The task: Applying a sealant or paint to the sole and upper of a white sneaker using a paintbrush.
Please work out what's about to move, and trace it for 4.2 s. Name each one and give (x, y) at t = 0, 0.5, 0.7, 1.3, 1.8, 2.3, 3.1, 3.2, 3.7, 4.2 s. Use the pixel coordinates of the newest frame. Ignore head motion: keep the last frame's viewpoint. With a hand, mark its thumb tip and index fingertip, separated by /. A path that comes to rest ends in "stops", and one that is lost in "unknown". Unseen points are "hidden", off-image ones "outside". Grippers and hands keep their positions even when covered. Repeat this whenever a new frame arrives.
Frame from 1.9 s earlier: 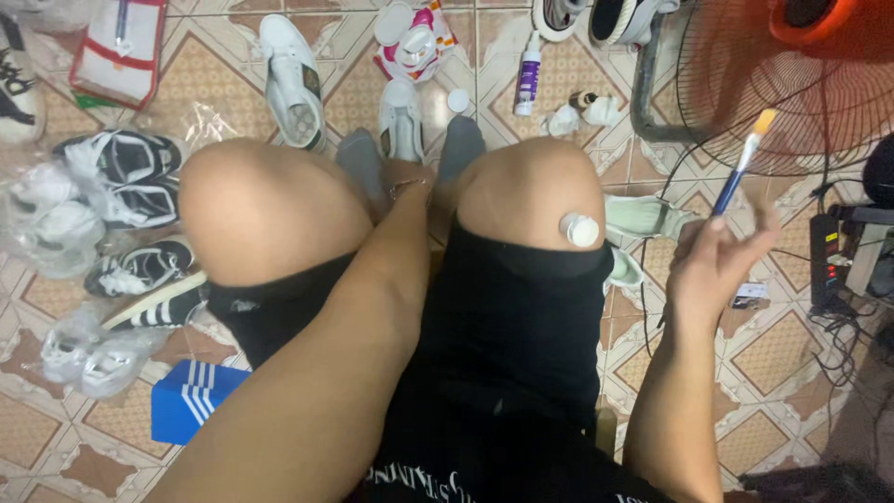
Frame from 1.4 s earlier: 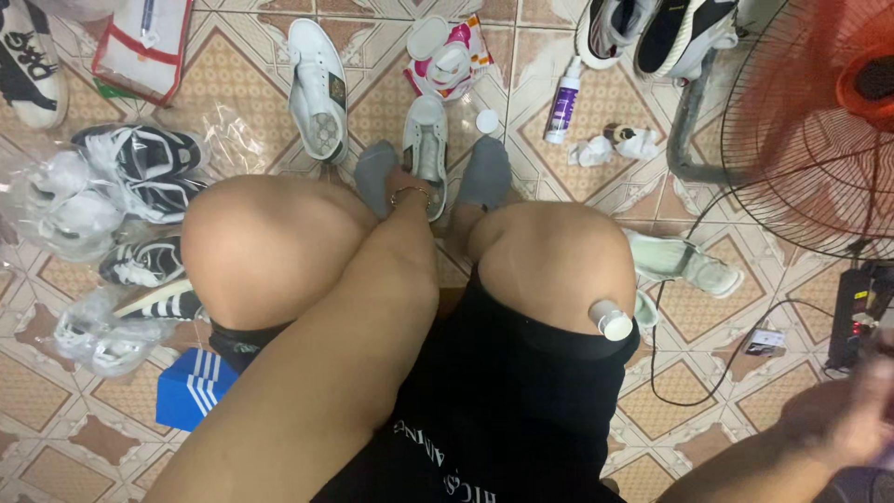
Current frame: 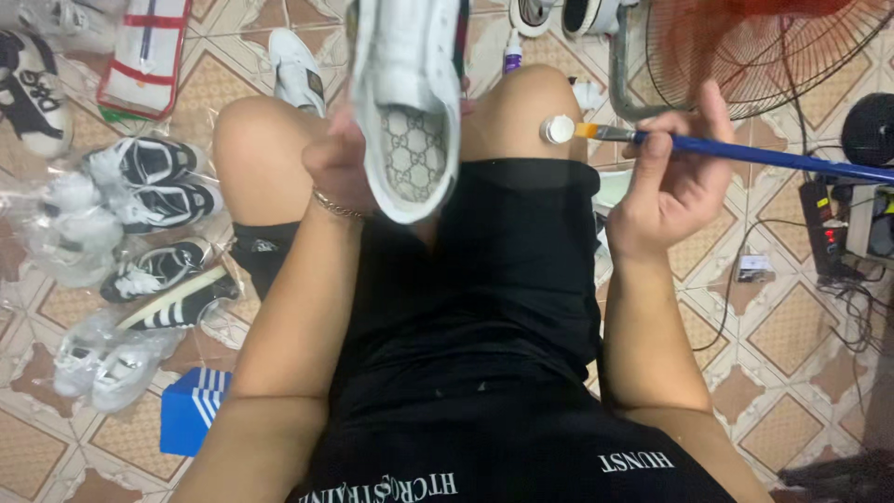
white sneaker with tiger patch: (409, 84) (421, 83) (424, 83) (430, 84) (445, 95) (453, 139) (458, 136) (460, 136) (457, 138) (465, 142)
blue paintbrush: (740, 152) (715, 152) (708, 148) (718, 143) (764, 154) (671, 140) (653, 196) (643, 194) (627, 210) (624, 240)
left hand: (338, 146)/(400, 29) (330, 68)/(397, 26) (332, 69)/(393, 31) (339, 66)/(399, 35) (365, 103)/(433, 84) (391, 156)/(424, 160) (396, 152)/(433, 150) (398, 153)/(434, 153) (396, 154)/(433, 147) (403, 158)/(432, 165)
right hand: (664, 134)/(713, 96) (621, 132)/(658, 86) (612, 128)/(646, 84) (643, 125)/(688, 84) (736, 131)/(785, 126) (619, 100)/(659, 120) (564, 124)/(597, 142) (557, 127)/(590, 142) (537, 129)/(574, 147) (551, 145)/(582, 168)

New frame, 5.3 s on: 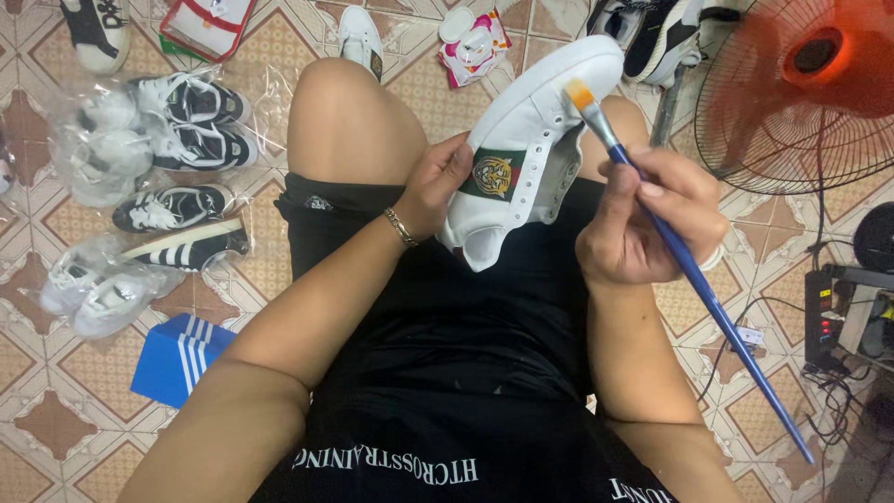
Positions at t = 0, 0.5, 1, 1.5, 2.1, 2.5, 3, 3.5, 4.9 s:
white sneaker with tiger patch: (528, 147) (524, 146) (519, 140) (509, 140) (512, 151) (514, 156) (523, 158) (520, 157) (528, 162)
blue paintbrush: (687, 265) (698, 252) (734, 257) (789, 224) (770, 236) (771, 237) (787, 241) (749, 210) (758, 229)
left hand: (471, 146)/(507, 149) (463, 144)/(497, 158) (455, 140)/(482, 158) (449, 133)/(494, 141) (445, 138)/(504, 144) (449, 141)/(509, 147) (458, 134)/(519, 143) (457, 134)/(509, 154) (467, 143)/(511, 155)
right hand: (625, 166)/(648, 195) (623, 159)/(649, 185) (649, 160)/(671, 186) (742, 172)/(767, 199) (711, 189)/(750, 181) (693, 182)/(725, 172) (757, 193)/(795, 210) (681, 141)/(708, 164) (689, 143)/(721, 176)

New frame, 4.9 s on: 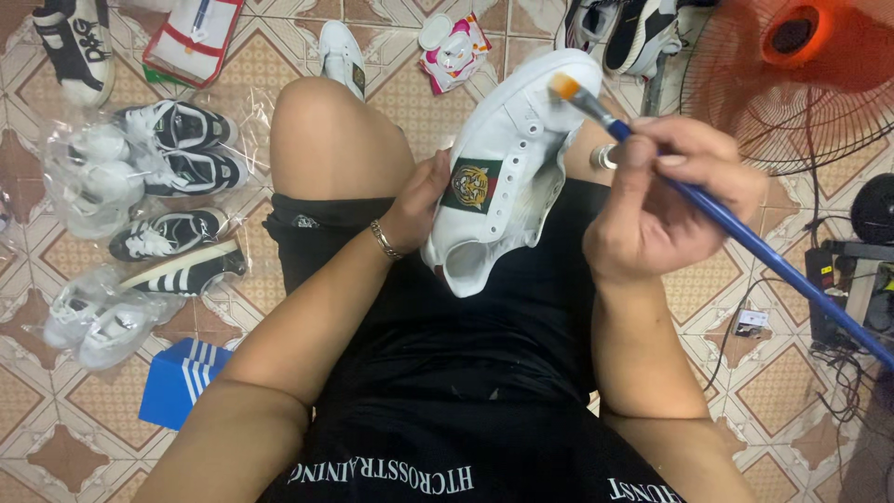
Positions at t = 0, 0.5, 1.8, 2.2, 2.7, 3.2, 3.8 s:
blue paintbrush: (726, 221) (737, 192) (729, 207) (725, 203) (719, 188) (727, 178) (717, 206)
left hand: (445, 151)/(490, 159) (439, 152)/(490, 159) (428, 147)/(470, 139) (430, 145)/(474, 146) (431, 145)/(480, 143) (426, 139)/(484, 144) (427, 140)/(488, 142)
right hand: (652, 140)/(686, 170) (680, 129)/(709, 160) (665, 144)/(694, 171) (645, 141)/(679, 165) (651, 138)/(685, 162) (664, 134)/(698, 158) (647, 145)/(677, 167)

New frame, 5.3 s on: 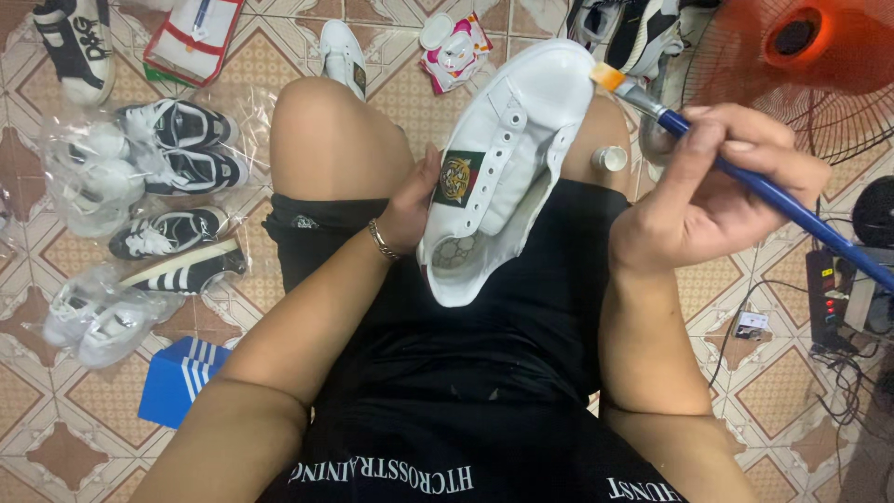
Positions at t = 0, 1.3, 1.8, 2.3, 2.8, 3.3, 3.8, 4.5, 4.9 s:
white sneaker with tiger patch: (503, 165) (495, 159) (497, 161) (491, 158) (490, 157) (490, 159) (482, 151) stops
blue paintbrush: (754, 183) (730, 194) (738, 194) (719, 172) (726, 188) (725, 196) (747, 191) (716, 246) (730, 228)
left hand: (436, 147)/(489, 161) (429, 140)/(492, 143) (430, 142)/(488, 144) (425, 138)/(490, 140) (427, 139)/(488, 139) (426, 140)/(488, 143) (418, 137)/(490, 135) (416, 139)/(499, 154) (416, 142)/(499, 162)
right hand: (705, 125)/(731, 156) (674, 139)/(707, 166) (694, 141)/(720, 171) (673, 143)/(707, 160) (668, 147)/(703, 172) (673, 146)/(704, 173) (717, 149)/(738, 175) (639, 168)/(656, 189) (645, 166)/(669, 185)

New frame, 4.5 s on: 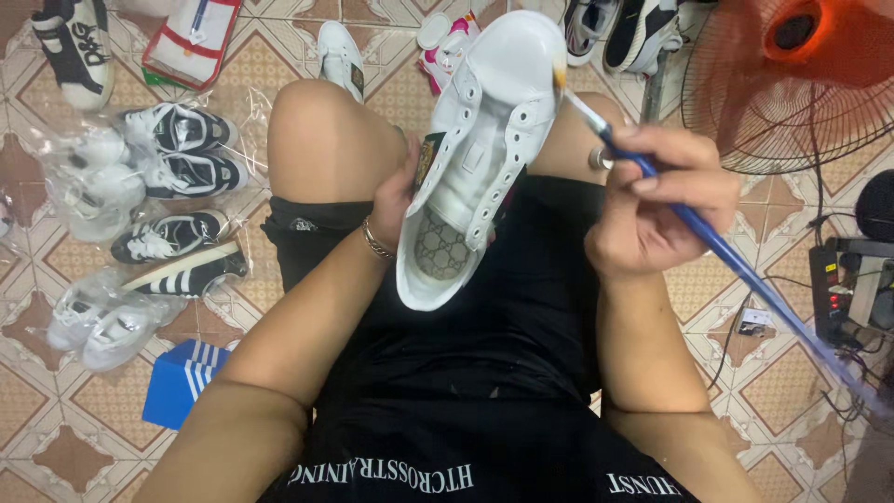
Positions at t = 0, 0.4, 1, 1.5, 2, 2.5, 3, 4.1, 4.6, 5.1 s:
white sneaker with tiger patch: (481, 156) (480, 156) (487, 152) (492, 151) (496, 155) (497, 156) (501, 153) (503, 153) (503, 156) (493, 144)
blue paintbrush: (712, 240) (726, 222) (724, 211) (696, 253) (643, 251) (633, 245) (635, 253) (653, 253) (650, 263) (750, 230)
left hand: (412, 138)/(496, 152) (413, 141)/(496, 161) (419, 138)/(486, 140) (423, 141)/(498, 148) (422, 140)/(477, 137) (428, 145)/(482, 142) (428, 150)/(477, 145) (433, 147)/(477, 146) (438, 148)/(490, 149) (425, 146)/(487, 146)
right hand: (633, 163)/(652, 184) (640, 161)/(664, 180) (653, 155)/(684, 178) (604, 163)/(616, 188) (574, 165)/(587, 199) (577, 166)/(583, 202) (564, 175)/(576, 208) (573, 180)/(585, 214) (570, 187)/(578, 220) (653, 173)/(671, 205)

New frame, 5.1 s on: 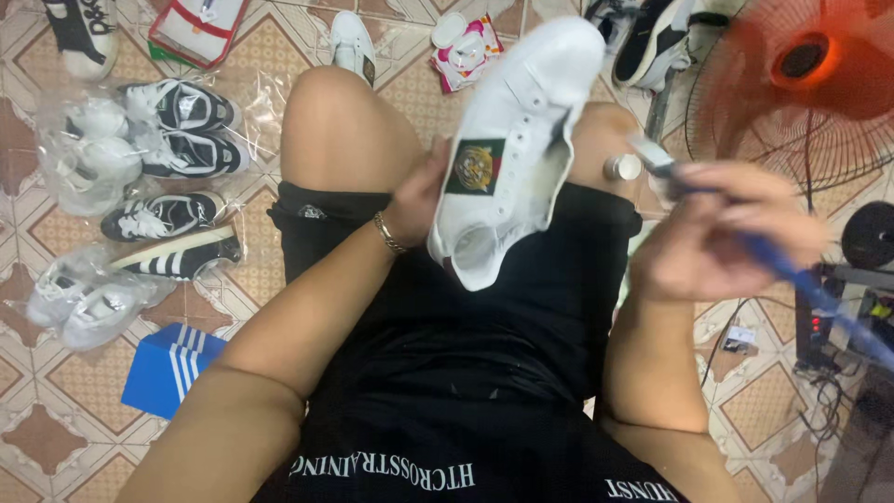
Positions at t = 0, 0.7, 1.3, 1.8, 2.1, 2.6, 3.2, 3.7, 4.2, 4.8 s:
blue paintbrush: (768, 251) (767, 266) (765, 264) (778, 252) (766, 209) (681, 195) (670, 203) (684, 194) (688, 208) (692, 213)
left hand: (443, 146)/(503, 150) (448, 154)/(484, 129) (446, 152)/(484, 126) (456, 159)/(486, 124) (460, 162)/(478, 110) (467, 162)/(481, 95) (471, 163)/(485, 93) (473, 166)/(489, 93) (473, 170)/(491, 98) (474, 172)/(492, 101)
right hand: (676, 189)/(690, 221) (704, 206)/(724, 221) (696, 200)/(713, 213) (749, 210)/(765, 227) (750, 193)/(789, 203) (631, 157)/(666, 173) (608, 158)/(642, 177) (617, 150)/(653, 169) (626, 156)/(660, 177) (632, 153)/(660, 176)

